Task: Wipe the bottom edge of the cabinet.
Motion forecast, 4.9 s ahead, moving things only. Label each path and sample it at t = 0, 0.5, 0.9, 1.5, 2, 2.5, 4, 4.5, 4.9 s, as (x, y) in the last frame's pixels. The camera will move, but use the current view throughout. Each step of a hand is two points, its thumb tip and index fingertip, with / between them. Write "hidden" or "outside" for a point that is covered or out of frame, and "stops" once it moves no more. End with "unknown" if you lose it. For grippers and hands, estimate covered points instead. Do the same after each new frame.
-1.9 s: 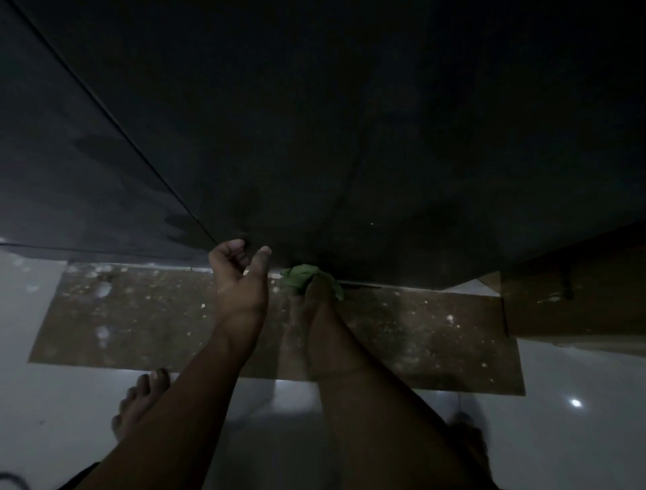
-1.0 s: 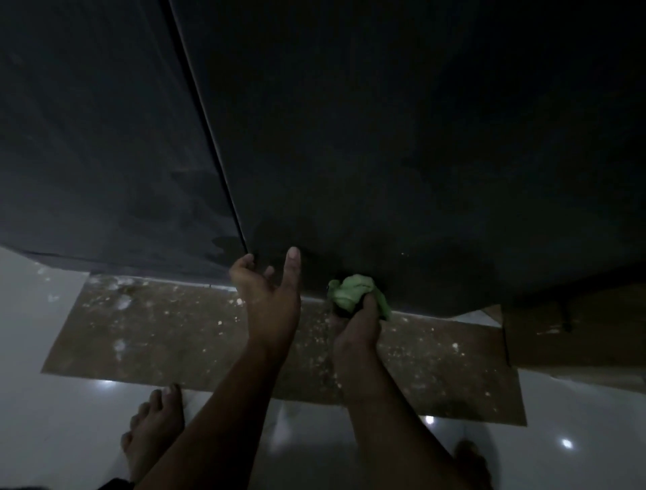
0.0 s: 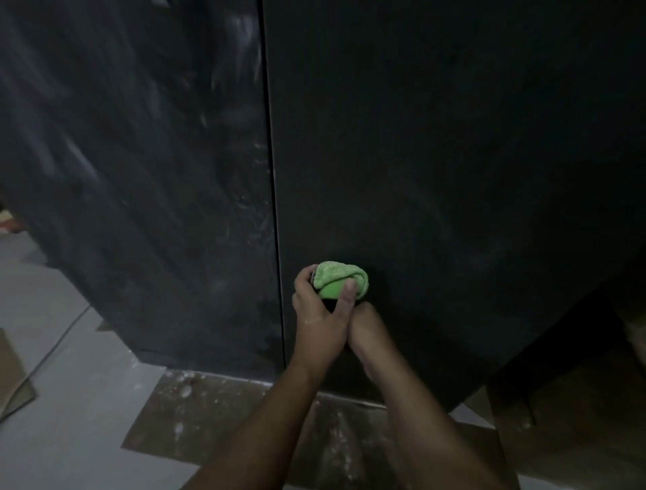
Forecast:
green cleaning cloth with black trim: (339, 282) (347, 124) (463, 234) (393, 75) (552, 57) outside (577, 98) outside (633, 200)
left hand: (355, 278)/(322, 267) (367, 112)/(324, 89) (480, 242)/(494, 210) (348, 74)/outside (578, 81)/outside outside (568, 134)/outside outside (622, 228)/outside
right hand: (334, 297)/(324, 318) (502, 254)/(483, 250) (530, 274)/(548, 237) (505, 281)/(526, 240) (534, 260)/(568, 228) (536, 266)/(600, 212) (505, 274)/(553, 220) (616, 246)/outside (601, 287)/(625, 244)

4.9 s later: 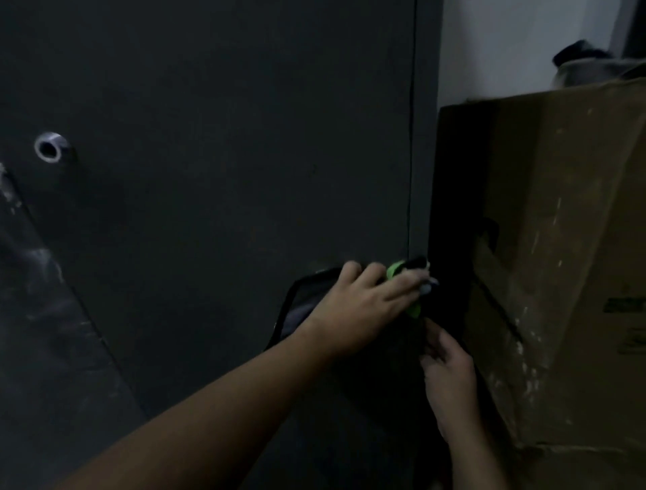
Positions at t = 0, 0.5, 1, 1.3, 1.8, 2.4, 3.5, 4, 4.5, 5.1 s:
green cleaning cloth with black trim: (384, 291) (271, 264) (275, 44) (330, 163) outside (304, 87) outside outside outside hidden
left hand: (388, 312)/(424, 280) (277, 260)/(305, 229) (297, 17)/outside (345, 177)/(394, 151) outside (318, 69)/(376, 17) outside outside unknown
right hand: (421, 356)/(417, 316) (378, 354)/(378, 293) (363, 200)/(363, 106) (410, 94)/outside (423, 8)/outside outside (208, 39)/outside outside outside unknown

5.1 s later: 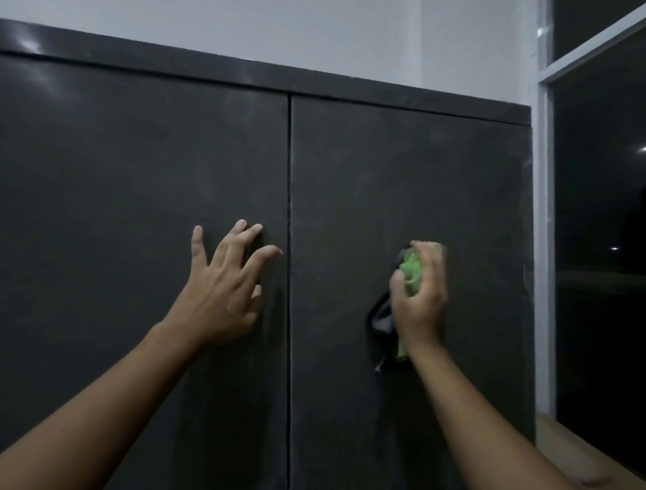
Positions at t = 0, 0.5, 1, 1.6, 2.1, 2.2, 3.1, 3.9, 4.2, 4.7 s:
green cleaning cloth with black trim: (402, 293) (355, 387) (380, 344) (381, 348) (389, 316) (382, 328) (366, 308) (419, 282) (502, 260) (493, 365)
left hand: (259, 294)/(275, 250) (292, 319)/(310, 282) (375, 325)/(356, 275) (393, 280)/(386, 299) (404, 282)/(398, 286) (404, 292)/(395, 293) (329, 247)/(329, 249) (347, 293)/(360, 268) (366, 306)/(373, 270) (391, 309)/(387, 280)
right hand: (403, 271)/(414, 245) (343, 384)/(333, 379) (373, 296)/(362, 272) (361, 372)/(396, 299) (382, 322)/(391, 277) (369, 351)/(387, 288) (343, 298)/(353, 267) (418, 277)/(415, 248) (506, 253)/(512, 227) (487, 364)/(483, 341)

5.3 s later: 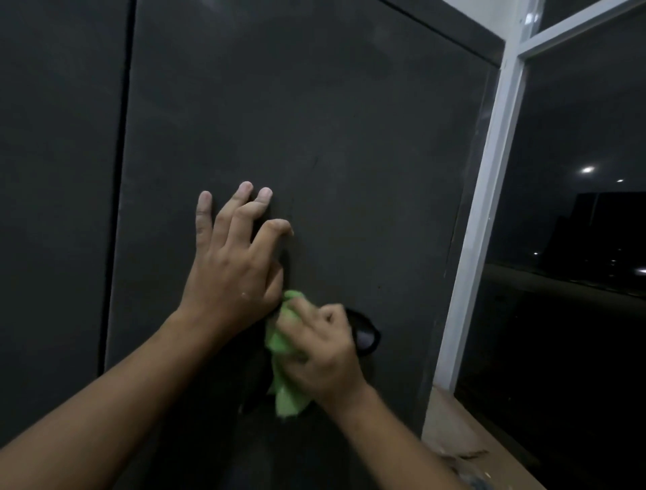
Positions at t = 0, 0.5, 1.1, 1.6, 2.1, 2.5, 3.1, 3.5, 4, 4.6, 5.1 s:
green cleaning cloth with black trim: (298, 349) (400, 243) (462, 107) (452, 68) (223, 77) outside outside outside outside outside outside
left hand: (268, 259)/(277, 231) (282, 246)/(292, 219) (310, 242)/(308, 208) (291, 213)/(299, 178) (196, 205)/(224, 177) (70, 159)/(110, 114) outside outside outside outside outside
right hand: (283, 335)/(275, 311) (397, 231)/(402, 202) (473, 91)/(488, 63) (464, 47)/(472, 22) (219, 68)/(179, 8) outside outside outside outside outside outside

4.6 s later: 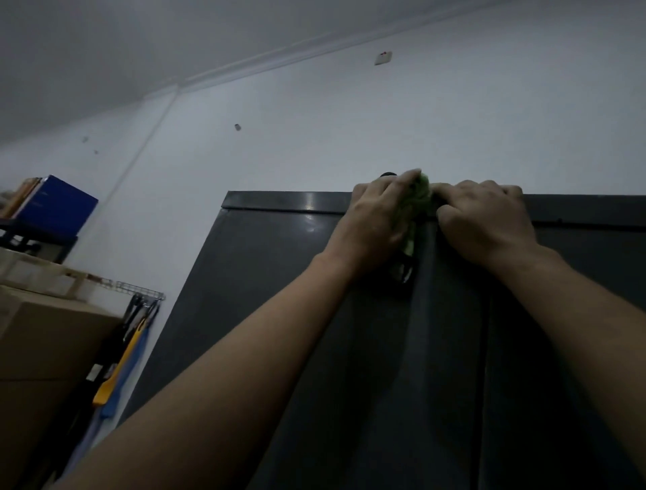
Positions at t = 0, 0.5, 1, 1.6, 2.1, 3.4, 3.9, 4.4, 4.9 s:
green cleaning cloth with black trim: (409, 212) (280, 212) (241, 219) (341, 263) (335, 372) (451, 476) outside (357, 338) outside
left hand: (400, 214)/(409, 169) (275, 200)/(274, 175) (235, 211)/(238, 188) (350, 269)/(351, 227) (332, 390)/(362, 355) outside/(503, 483) outside (350, 354)/(380, 314) outside
right hand: (447, 210)/(426, 198) (420, 212)/(427, 193) (382, 213)/(407, 196) (399, 210)/(411, 187) (401, 222)/(412, 186) (535, 343)/(496, 287) (542, 415)/(508, 336) (512, 447)/(494, 369) (513, 459)/(490, 380)

